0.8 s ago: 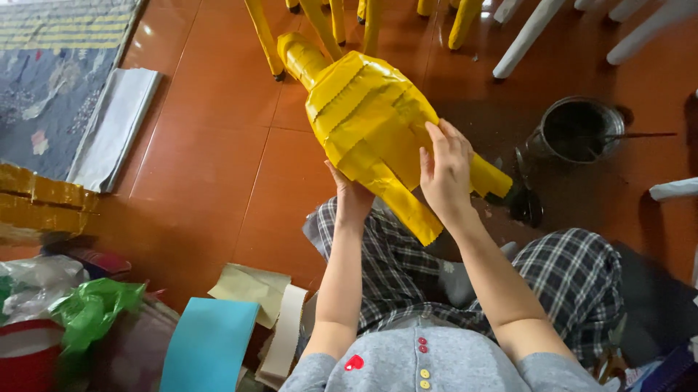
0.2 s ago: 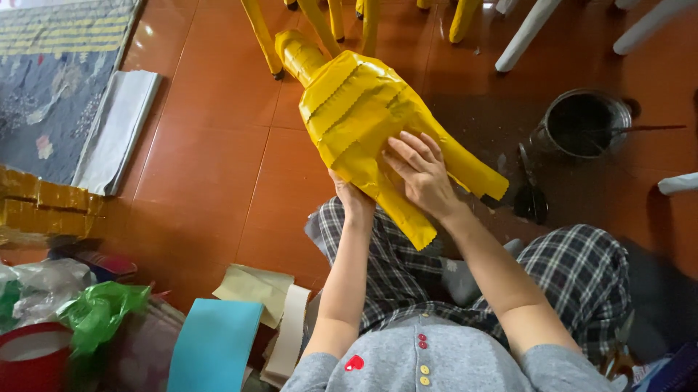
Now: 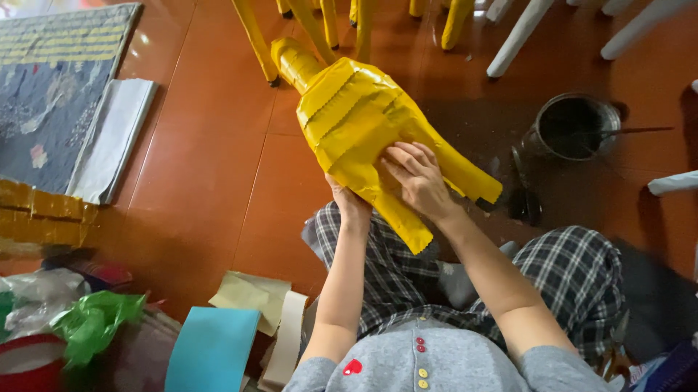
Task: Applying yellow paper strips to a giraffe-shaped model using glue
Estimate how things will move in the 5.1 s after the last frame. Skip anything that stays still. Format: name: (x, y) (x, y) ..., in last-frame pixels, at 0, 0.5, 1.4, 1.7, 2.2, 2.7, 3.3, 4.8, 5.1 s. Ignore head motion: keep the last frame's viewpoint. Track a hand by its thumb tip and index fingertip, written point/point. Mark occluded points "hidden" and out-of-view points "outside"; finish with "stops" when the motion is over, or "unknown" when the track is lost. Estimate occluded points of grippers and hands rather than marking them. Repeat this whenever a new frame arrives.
yellow paper-covered giraffe model: (363, 125) (358, 126) (323, 139) (309, 145) (299, 149) (352, 155) (359, 155) (349, 150) (330, 150)
left hand: (339, 160)/(337, 145) (343, 158)/(340, 142) (328, 172)/(320, 154) (318, 175)/(308, 158) (316, 183)/(305, 168) (360, 188)/(348, 174) (368, 188)/(355, 176) (366, 186)/(352, 176) (347, 187)/(332, 177)
right hand: (400, 167)/(380, 161) (369, 163)/(374, 152) (333, 139)/(339, 155) (310, 147)/(320, 149) (302, 159)/(304, 160) (351, 178)/(352, 172) (376, 163)/(379, 175) (394, 177)/(384, 179) (349, 169)/(349, 173)

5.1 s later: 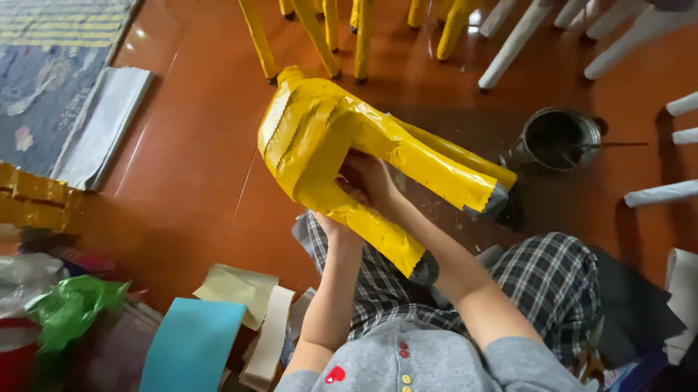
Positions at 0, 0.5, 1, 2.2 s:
yellow paper-covered giraffe model: (325, 139) (302, 136) (309, 135) (416, 86)
left hand: (339, 177)/(325, 167) (321, 172)/(306, 165) (327, 169)/(312, 162) (372, 176)/(345, 159)
right hand: (343, 157)/(343, 161) (323, 143)/(323, 150) (356, 163)/(350, 158) (472, 187)/(488, 179)

